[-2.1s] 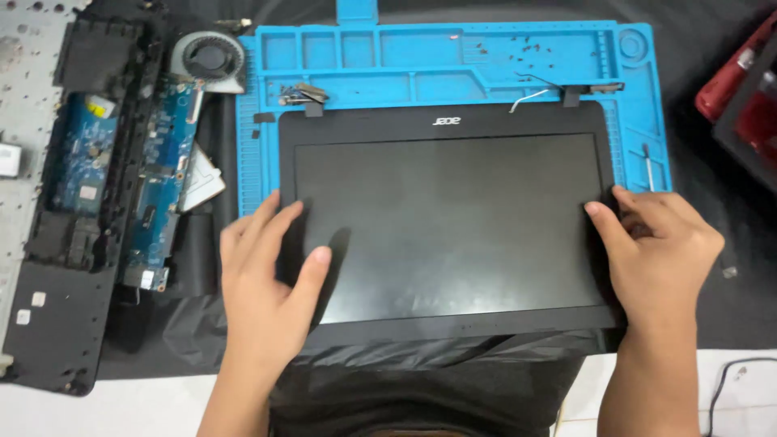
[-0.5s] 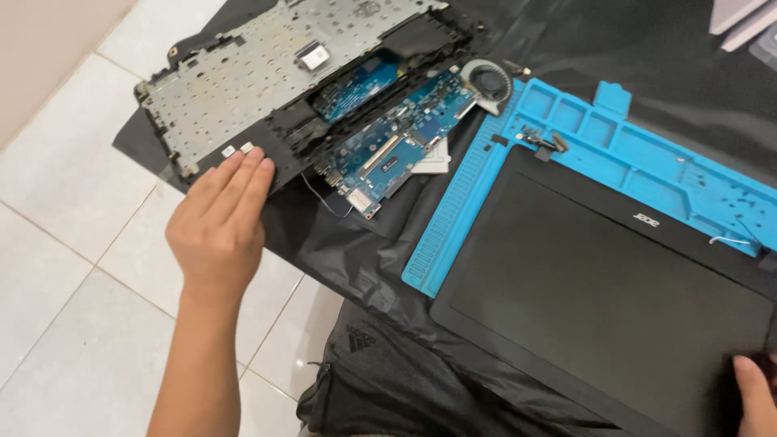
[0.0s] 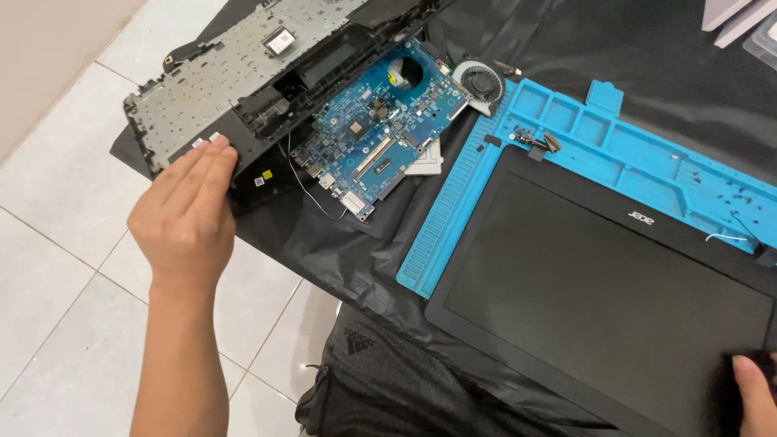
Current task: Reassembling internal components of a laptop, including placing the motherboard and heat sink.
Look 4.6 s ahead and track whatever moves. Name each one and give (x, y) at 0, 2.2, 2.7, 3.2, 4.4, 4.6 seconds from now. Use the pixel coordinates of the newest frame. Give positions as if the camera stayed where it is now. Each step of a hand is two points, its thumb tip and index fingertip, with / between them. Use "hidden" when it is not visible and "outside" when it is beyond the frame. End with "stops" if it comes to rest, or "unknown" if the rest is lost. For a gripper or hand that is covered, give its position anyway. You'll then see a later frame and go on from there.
black laptop palmrest chassis with silver keyboard plate: (277, 67) hidden (556, 369) (636, 402) (728, 414) outside

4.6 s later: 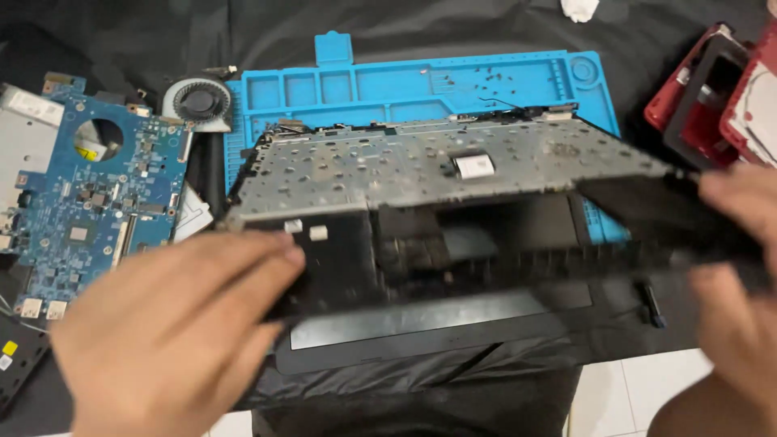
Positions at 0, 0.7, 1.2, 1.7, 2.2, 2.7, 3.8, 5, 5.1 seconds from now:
black laptop palmrest chassis with silver keyboard plate: (455, 188) (437, 238) (426, 231) (427, 261) stops
left hand: (279, 325)/(295, 260) (317, 371)/(333, 328) (447, 390)/(424, 302) (536, 373)/(517, 294) (396, 380)/(361, 292) (361, 418)/(299, 300) (351, 407)/(290, 298) stops
right hand: (698, 257)/(715, 194) (592, 329)/(597, 291) (573, 298)/(593, 231) (549, 202)/(565, 150) (537, 149)/(527, 125) (306, 207)/(277, 172) (314, 181)/(284, 168) (299, 216)/(272, 190) (293, 216)/(269, 190)

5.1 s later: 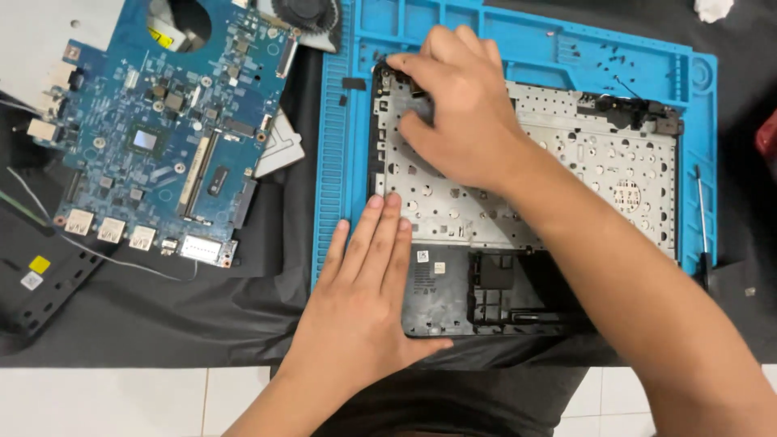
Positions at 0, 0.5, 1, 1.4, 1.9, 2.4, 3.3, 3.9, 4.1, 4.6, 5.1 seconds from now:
black laptop palmrest chassis with silver keyboard plate: (522, 209) (522, 209) (522, 209) (522, 209) (522, 209) (522, 209) (522, 209) (525, 206) (522, 191) (537, 198) (542, 209)
left hand: (443, 343)/(402, 218) (442, 339)/(403, 214) (432, 335)/(412, 245) (434, 334)/(407, 241) (429, 340)/(410, 252) (426, 340)/(408, 255) (432, 342)/(411, 258) (447, 332)/(438, 304) (450, 334)/(440, 316) (455, 328)/(455, 312) (457, 338)/(446, 325)
right hand: (415, 116)/(398, 70) (403, 131)/(402, 61) (411, 83)/(404, 60) (391, 72)/(400, 54) (391, 95)/(418, 59) (413, 107)/(407, 58) (460, 142)/(442, 85) (576, 344)/(597, 307) (590, 320)/(598, 293) (592, 330)/(604, 302) (578, 331)/(601, 311)

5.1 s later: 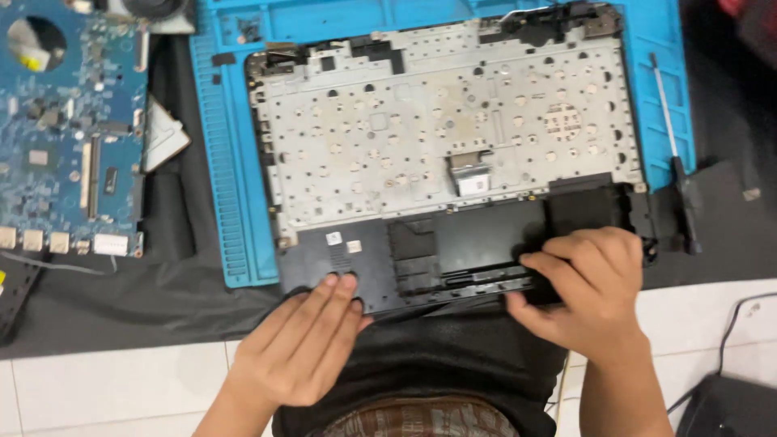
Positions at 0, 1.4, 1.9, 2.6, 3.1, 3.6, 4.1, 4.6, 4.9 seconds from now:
black laptop palmrest chassis with silver keyboard plate: (447, 164) (431, 174) stops
blue laptop motherboard: (63, 134) (111, 76) (95, 77) (373, 126) (381, 107) (395, 121) (373, 132) (359, 138) (303, 137)
left hand: (360, 309)/(345, 299) (187, 135)/(74, 30) (165, 127)/(18, 9) (374, 217)/(419, 96) (378, 187)/(423, 76) (392, 207)/(432, 99) (342, 221)/(337, 135) (319, 270)/(282, 220) (330, 270)/(294, 208)
right hand: (510, 284)/(527, 261) (488, 279)/(512, 252) (494, 282)/(518, 256) (476, 295)/(498, 266) (473, 304)/(496, 272) (474, 305)/(498, 275) (478, 320)/(502, 276) (542, 203)/(508, 85) (532, 194)/(481, 88)

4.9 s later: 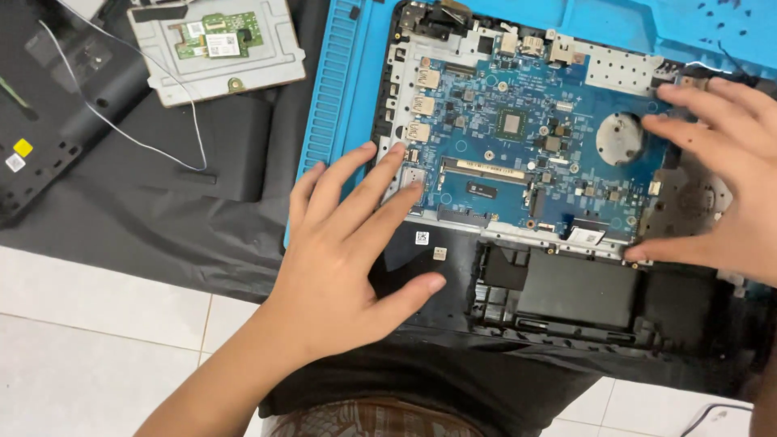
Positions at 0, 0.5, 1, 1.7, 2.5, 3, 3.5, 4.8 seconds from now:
blue laptop motherboard: (538, 134) (534, 133) (539, 128) (536, 129) (522, 127) (521, 125) (530, 131) (536, 131)
left hand: (437, 279)/(415, 192) (432, 269)/(417, 195) (426, 294)/(427, 212) (449, 268)/(425, 200) (446, 273)/(423, 202) (398, 262)/(380, 177) (419, 247)/(393, 183) (512, 289)/(527, 184)
right hand: (638, 250)/(650, 121) (630, 247)/(638, 136) (641, 237)/(652, 127) (640, 240)/(636, 129) (640, 222)/(645, 124) (629, 232)/(638, 119) (638, 237)/(653, 133) (644, 253)/(637, 221)

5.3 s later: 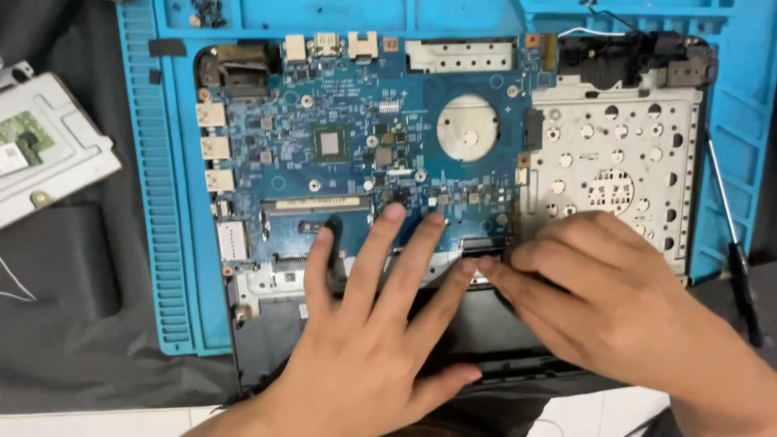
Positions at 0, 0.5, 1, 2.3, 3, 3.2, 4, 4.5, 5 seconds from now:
left hand: (474, 373)/(462, 266) (472, 371)/(468, 269) (474, 368)/(466, 258) (469, 369)/(474, 265) (473, 379)/(471, 292) (474, 379)/(471, 289) (476, 373)/(469, 271) (423, 369)/(442, 308) (446, 304)/(446, 280)
right hand: (512, 298)/(491, 266) (515, 292)/(504, 264) (519, 287)/(510, 261) (520, 289)/(511, 267) (524, 286)/(521, 263) (534, 265)/(525, 244) (526, 285)/(506, 256) (503, 303)/(507, 272) (539, 284)/(518, 263)

